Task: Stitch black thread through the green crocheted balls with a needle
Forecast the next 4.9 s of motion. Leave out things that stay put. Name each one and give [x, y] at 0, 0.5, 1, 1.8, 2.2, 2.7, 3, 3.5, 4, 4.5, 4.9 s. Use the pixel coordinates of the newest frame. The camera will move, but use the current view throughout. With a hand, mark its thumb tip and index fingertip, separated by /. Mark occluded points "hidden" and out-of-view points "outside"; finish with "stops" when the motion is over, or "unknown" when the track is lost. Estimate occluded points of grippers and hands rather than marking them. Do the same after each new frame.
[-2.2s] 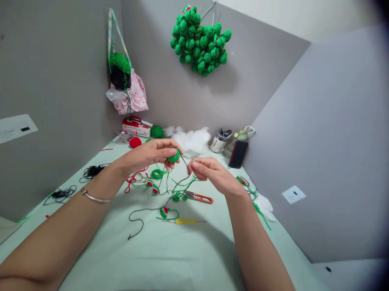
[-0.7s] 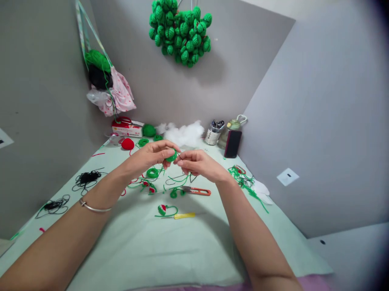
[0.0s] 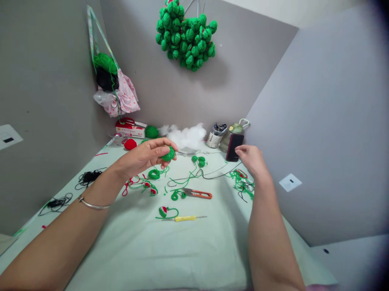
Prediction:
green crocheted ball: [168, 154] [177, 158] [182, 167] [183, 154] [181, 149] [178, 146] [178, 147] [178, 148] [180, 150] [182, 154] [182, 155]
sewing needle: [235, 150] [193, 160] [233, 138] [195, 150] [190, 148] [184, 153] [184, 154] [184, 156] [184, 159] [185, 160] [186, 161]
black thread: [216, 173] [196, 178] [213, 171] [198, 176] [202, 179] [195, 184] [194, 184] [192, 183] [185, 185] stops
left hand: [171, 149]/[175, 151] [180, 160]/[187, 155] [184, 174]/[187, 163] [186, 162]/[187, 149] [184, 154]/[182, 145] [182, 154]/[177, 141] [180, 148]/[176, 141] [180, 154]/[176, 138] [180, 158]/[176, 143] [183, 161]/[178, 146] [184, 161]/[179, 148]
right hand: [233, 149]/[233, 149] [192, 162]/[189, 168] [229, 136]/[226, 141] [204, 146]/[199, 139] [196, 152]/[195, 157] [188, 159]/[186, 164] [189, 159]/[188, 163] [188, 160]/[185, 163] [182, 159]/[187, 156] [183, 163]/[186, 165] [189, 161]/[185, 150]

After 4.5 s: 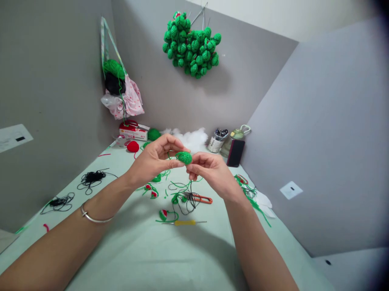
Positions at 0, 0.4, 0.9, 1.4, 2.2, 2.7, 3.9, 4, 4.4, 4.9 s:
green crocheted ball: [185, 158] [185, 158] [190, 168] [185, 166] [179, 155] [175, 149] [179, 153] [178, 152] [181, 154] [183, 157]
sewing needle: [187, 164] [189, 165] [191, 161] [230, 141] [196, 155] [235, 158] [238, 158] [237, 156] [196, 164] [199, 165]
black thread: [190, 190] [189, 189] [190, 187] [207, 157] [168, 180] [205, 152] [207, 156] [208, 157] [196, 179] [198, 186]
left hand: [186, 164]/[181, 150] [187, 165]/[182, 152] [191, 173]/[191, 161] [187, 159]/[189, 159] [181, 148]/[186, 150] [175, 142]/[181, 144] [180, 146]/[185, 149] [179, 145]/[184, 148] [181, 147]/[184, 150] [183, 149]/[185, 156]
right hand: [186, 166]/[189, 168] [192, 164]/[188, 154] [194, 163]/[191, 166] [233, 137]/[234, 140] [190, 159]/[185, 168] [236, 160]/[232, 165] [240, 163]/[237, 165] [239, 159]/[235, 160] [195, 150]/[188, 155] [186, 159]/[179, 148]

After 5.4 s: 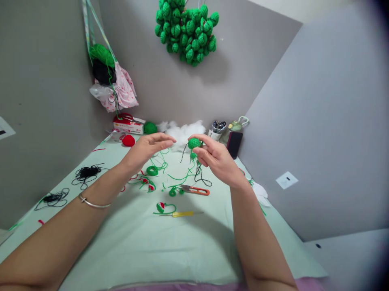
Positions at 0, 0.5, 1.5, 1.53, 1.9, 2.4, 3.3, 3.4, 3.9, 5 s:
green crocheted ball: [194, 144] [199, 144] [193, 152] [193, 152] [198, 154] [203, 148] [201, 155] [200, 156] [201, 155] [202, 172]
black thread: [200, 174] [201, 173] [202, 176] [202, 176] [202, 174] [204, 172] [206, 175] [206, 175] [207, 175] [204, 183]
left hand: [175, 143]/[177, 143] [175, 146]/[169, 153] [180, 154]/[171, 154] [180, 154]/[171, 154] [173, 144]/[164, 140] [175, 144]/[170, 153] [183, 158]/[176, 158] [183, 158]/[175, 158] [174, 147]/[164, 140] [194, 170]/[194, 166]
right hand: [194, 148]/[188, 142] [198, 149]/[193, 143] [194, 157]/[187, 153] [194, 158]/[187, 153] [199, 157]/[192, 154] [205, 154]/[198, 150] [204, 158]/[196, 156] [203, 159]/[195, 157] [204, 157]/[197, 155] [197, 154]/[186, 155]

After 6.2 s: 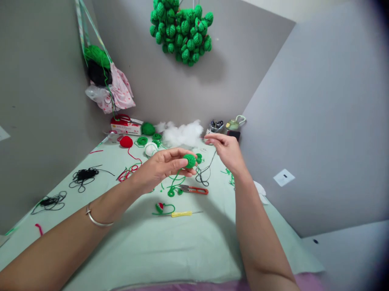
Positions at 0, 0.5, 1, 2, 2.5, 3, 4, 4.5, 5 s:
green crocheted ball: [189, 162] [179, 149] [193, 173] [173, 140] [173, 141] [173, 141] [176, 143] [181, 150] [173, 143]
sewing needle: [207, 140] [198, 141] [202, 138] [204, 138] [179, 150] [179, 151] [179, 152] [184, 158] [183, 154]
black thread: [208, 167] [198, 169] [201, 173] [204, 166] [188, 175] [188, 175] [181, 173] [187, 173] [188, 173]
left hand: [191, 161]/[196, 159] [180, 150]/[181, 145] [199, 177]/[191, 169] [173, 141]/[176, 133] [173, 141]/[175, 133] [174, 141]/[174, 136] [178, 151]/[172, 134] [180, 160]/[177, 137] [177, 147]/[171, 138]
right hand: [210, 140]/[203, 138] [205, 134]/[209, 149] [200, 132]/[205, 144] [211, 135]/[206, 138] [179, 154]/[175, 158] [181, 155]/[181, 165] [179, 154]/[181, 155] [182, 157]/[181, 157] [187, 158]/[191, 163]

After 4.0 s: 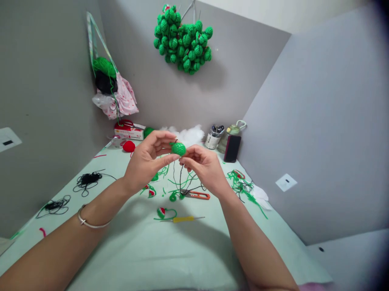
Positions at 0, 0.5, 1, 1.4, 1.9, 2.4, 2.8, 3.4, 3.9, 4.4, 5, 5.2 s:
green crocheted ball: [179, 149] [183, 156] [176, 149] [179, 157] [175, 154] [176, 151] [175, 151] [179, 152] [170, 144] [172, 145] [174, 147] [175, 149]
sewing needle: [181, 158] [186, 163] [185, 159] [188, 152] [187, 147] [186, 148] [191, 145] [189, 146] [172, 160] [176, 159] stops
black thread: [183, 178] [189, 178] [189, 178] [187, 183] [184, 182] [182, 182] [183, 181] [180, 183] [170, 172] [173, 181] [174, 181] [176, 183]
left hand: [180, 157]/[175, 140] [182, 165]/[179, 143] [179, 153]/[173, 144] [180, 161]/[184, 146] [181, 160]/[180, 151] [177, 159]/[179, 139] [175, 158]/[179, 146] [180, 159]/[179, 147] [171, 149]/[169, 139] [174, 151]/[170, 141] [176, 152]/[169, 146] [177, 153]/[169, 149]
right hand: [181, 159]/[183, 160] [184, 163]/[183, 163] [189, 163]/[193, 168] [185, 148]/[185, 157] [183, 155]/[185, 163] [182, 157]/[184, 165] [186, 155]/[187, 162] [184, 154]/[184, 163] [172, 167]/[170, 178] [176, 163]/[174, 176] [175, 160]/[173, 172] [175, 160]/[174, 171]

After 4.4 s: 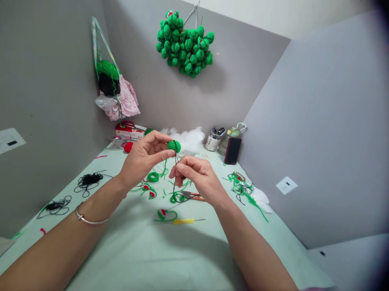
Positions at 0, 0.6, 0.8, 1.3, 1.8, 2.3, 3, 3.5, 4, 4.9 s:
green crocheted ball: [174, 146] [176, 149] [177, 150] [175, 149] [184, 159] [185, 163] [175, 169] [166, 157] [164, 156] [169, 160]
sewing needle: [177, 161] [178, 159] [179, 159] [178, 158] [189, 156] [190, 157] [235, 139] [204, 153] [205, 151] [189, 160]
black thread: [174, 182] [175, 182] [177, 184] [180, 184] [181, 179] [186, 182] [208, 162] [181, 177] [193, 148] [175, 178]
left hand: [176, 152]/[172, 143] [177, 153]/[171, 148] [178, 155]/[170, 150] [178, 154]/[174, 146] [186, 163]/[188, 155] [188, 167]/[189, 159] [176, 174]/[177, 167] [170, 163]/[170, 156] [168, 162]/[167, 154] [170, 161]/[173, 159]
right hand: [177, 164]/[175, 177] [176, 162]/[175, 173] [176, 161]/[176, 172] [178, 164]/[178, 170] [194, 156]/[191, 155] [189, 159]/[191, 161] [245, 136]/[248, 143] [207, 142]/[199, 146] [207, 144]/[207, 153] [187, 154]/[179, 163]

